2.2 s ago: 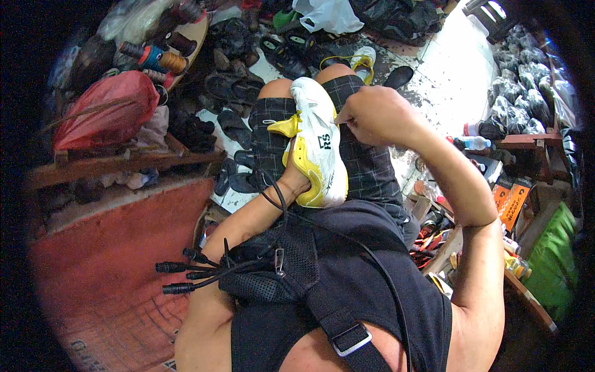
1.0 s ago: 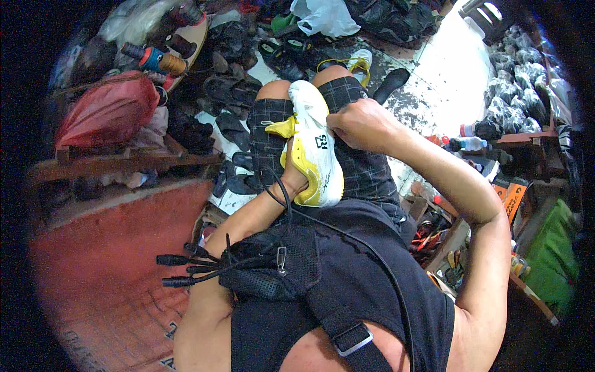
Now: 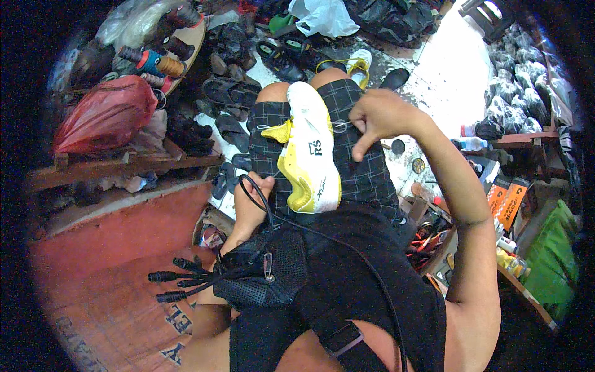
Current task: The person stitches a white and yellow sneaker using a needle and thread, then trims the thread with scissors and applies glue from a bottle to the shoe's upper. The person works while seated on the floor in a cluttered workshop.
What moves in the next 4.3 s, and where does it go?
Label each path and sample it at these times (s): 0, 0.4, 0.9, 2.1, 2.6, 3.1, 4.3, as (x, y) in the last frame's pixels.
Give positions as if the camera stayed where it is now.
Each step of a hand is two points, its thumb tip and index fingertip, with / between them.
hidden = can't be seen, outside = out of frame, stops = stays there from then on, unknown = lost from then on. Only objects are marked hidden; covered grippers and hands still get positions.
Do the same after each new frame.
wooden-handled stitching awl: (352, 123) (352, 138) (341, 155) (344, 143) hidden hidden (367, 129)
left hand: (270, 176)/(264, 189) (238, 160)/(241, 166) (244, 208)/(245, 216) (310, 144)/(316, 136) (318, 145)/(318, 135) (305, 144)/(315, 133) (267, 175)/(263, 184)
right hand: (363, 151)/(371, 125) (335, 147)/(338, 127) (341, 109)/(337, 124) (352, 148)/(338, 134) (351, 136)/(340, 134) (341, 131)/(338, 128) (361, 153)/(354, 149)

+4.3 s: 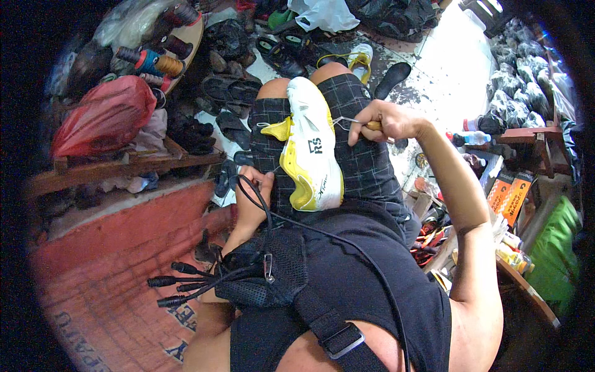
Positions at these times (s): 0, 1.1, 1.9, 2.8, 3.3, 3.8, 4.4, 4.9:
wooden-handled stitching awl: (370, 125) (377, 131) hidden (362, 144) (364, 153) (385, 144) (346, 144) (343, 138)
white stitching thread: (341, 120) (343, 116) (344, 105) (341, 131) (344, 130) (353, 123) (352, 125) hidden
left hand: (270, 172)/(265, 182) (248, 162)/(250, 165) (274, 166)/(273, 172) (286, 170)/(280, 172) (238, 213)/(237, 216) (173, 213)/(176, 202) (256, 183)/(258, 184) (323, 158)/(320, 142)
right hand: (365, 149)/(357, 145) (354, 141)/(359, 120) (345, 168)/(356, 131) (347, 151)/(349, 130) (353, 109)/(354, 124) (381, 132)/(374, 121) (352, 154)/(338, 138) (360, 137)/(346, 134)

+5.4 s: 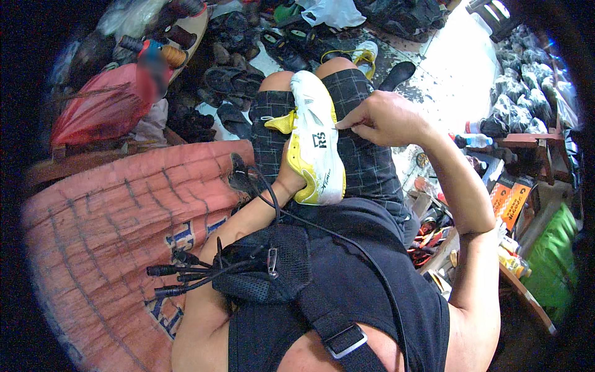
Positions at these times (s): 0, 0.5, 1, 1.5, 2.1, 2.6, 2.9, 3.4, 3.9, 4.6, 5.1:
wooden-handled stitching awl: (344, 127) (350, 124) (355, 121) (360, 119) (373, 141) (365, 152) (396, 137) (352, 145) hidden hidden hidden
white stitching thread: hidden hidden (356, 121) (350, 125) (349, 131) (347, 129) (355, 109) (361, 129) (355, 126) hidden hidden
left hand: (322, 147)/(321, 132) (320, 141)/(322, 129) (297, 154)/(300, 149) (280, 159)/(274, 170) (269, 155)/(265, 151) (255, 189)/(254, 196) (236, 201)/(238, 202) (295, 160)/(299, 157) (326, 148)/(325, 133) (326, 149)/(325, 134) (324, 142)/(325, 132)
right hand: (361, 130)/(346, 130) (349, 136)/(342, 127) (355, 145)/(389, 134) (368, 161)/(383, 122) (356, 142)/(360, 142) (361, 106)/(355, 117) (397, 106)/(386, 105) (357, 154)/(345, 135) (362, 145)/(347, 133) (355, 136)/(347, 132) (350, 138)/(347, 131)

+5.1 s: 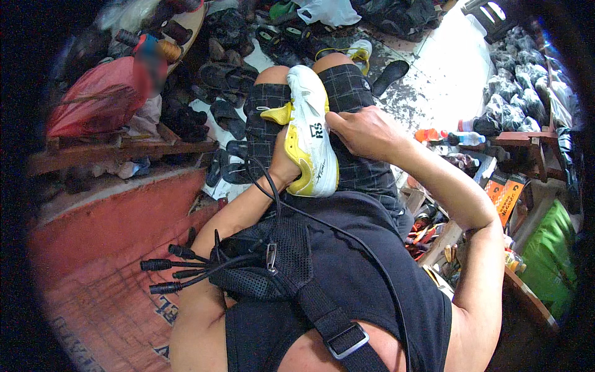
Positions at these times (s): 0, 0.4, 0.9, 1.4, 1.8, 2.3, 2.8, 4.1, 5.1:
wooden-handled stitching awl: hidden hidden (382, 136) (354, 114) (406, 107) (361, 130) hidden (365, 153) hidden
white stitching thread: hidden hidden (354, 127) (344, 118) (349, 110) (345, 111) (345, 110) (340, 106) (353, 123)
left hand: (317, 135)/(319, 126) (298, 146)/(302, 140) (294, 143)/(289, 144) (287, 142)/(283, 147) (236, 138)/(238, 143) (287, 152)/(281, 152) (289, 146)/(281, 149) (228, 175)/(226, 183) (312, 147)/(312, 133)
right hand: (343, 131)/(341, 124) (338, 130)/(355, 130) (364, 145)/(401, 146) (359, 155)/(379, 119) (419, 88)/(382, 75) (342, 124)/(344, 122) (336, 132)/(340, 135) (361, 117)/(357, 125) (351, 146)/(335, 132)

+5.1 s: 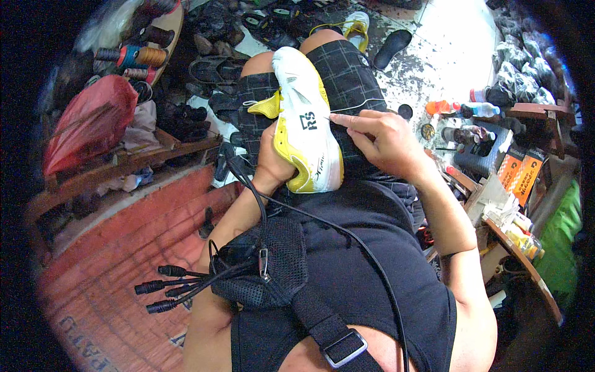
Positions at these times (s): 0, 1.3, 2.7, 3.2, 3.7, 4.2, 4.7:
wooden-handled stitching awl: hidden hidden hidden (340, 121) (337, 117) (381, 140) (378, 136)
white stitching thread: (356, 106) hidden (329, 112) (330, 126) (330, 121) (347, 111) (347, 111)
left hand: (313, 138)/(312, 122) (303, 141)/(307, 134) (281, 143)/(280, 150) (278, 142)/(277, 149) (292, 146)/(297, 133) (288, 155)/(285, 158) (247, 188)/(242, 201)
right hand: (355, 134)/(336, 120) (334, 114)/(346, 104) (337, 166)/(365, 107) (348, 153)/(359, 115) (343, 121)/(358, 135) (377, 93)/(393, 108) (372, 91)/(380, 99)

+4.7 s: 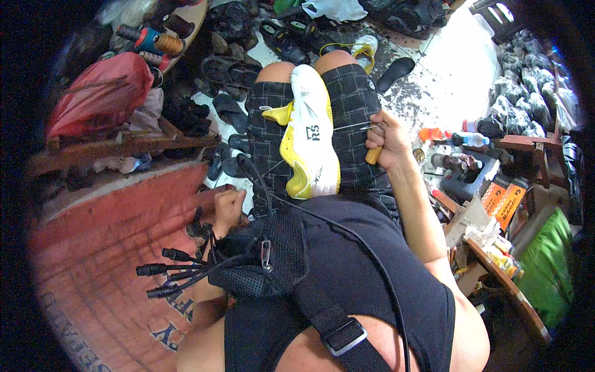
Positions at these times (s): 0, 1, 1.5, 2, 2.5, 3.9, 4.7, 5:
white and yellow sneaker: (310, 133) (304, 137) (299, 137) (301, 136) (301, 137) (309, 138) (294, 158) (294, 158)
wooden-handled stitching awl: (374, 153) (391, 136) hidden hidden hidden hidden hidden hidden
white stitching thread: (351, 127) (349, 123) (349, 123) (349, 123) (349, 123) (349, 123) (346, 98) (349, 95)
orange-handled scissors: hidden hidden hidden hidden hidden (414, 121) (374, 156) (352, 131)
left hand: (243, 188)/(236, 201) (290, 171)/(293, 156) (294, 181)/(302, 156) (291, 176)/(303, 155) (290, 176)/(299, 150) (293, 154)/(305, 144) (332, 108)/(328, 101) (337, 108)/(328, 100)
right hand: (374, 112)/(380, 120) (389, 137)/(397, 133) (374, 162)/(379, 156) (381, 184)/(386, 180) (380, 185)/(385, 182) (400, 132)/(403, 128) (362, 185)/(389, 151) (351, 166)/(372, 124)

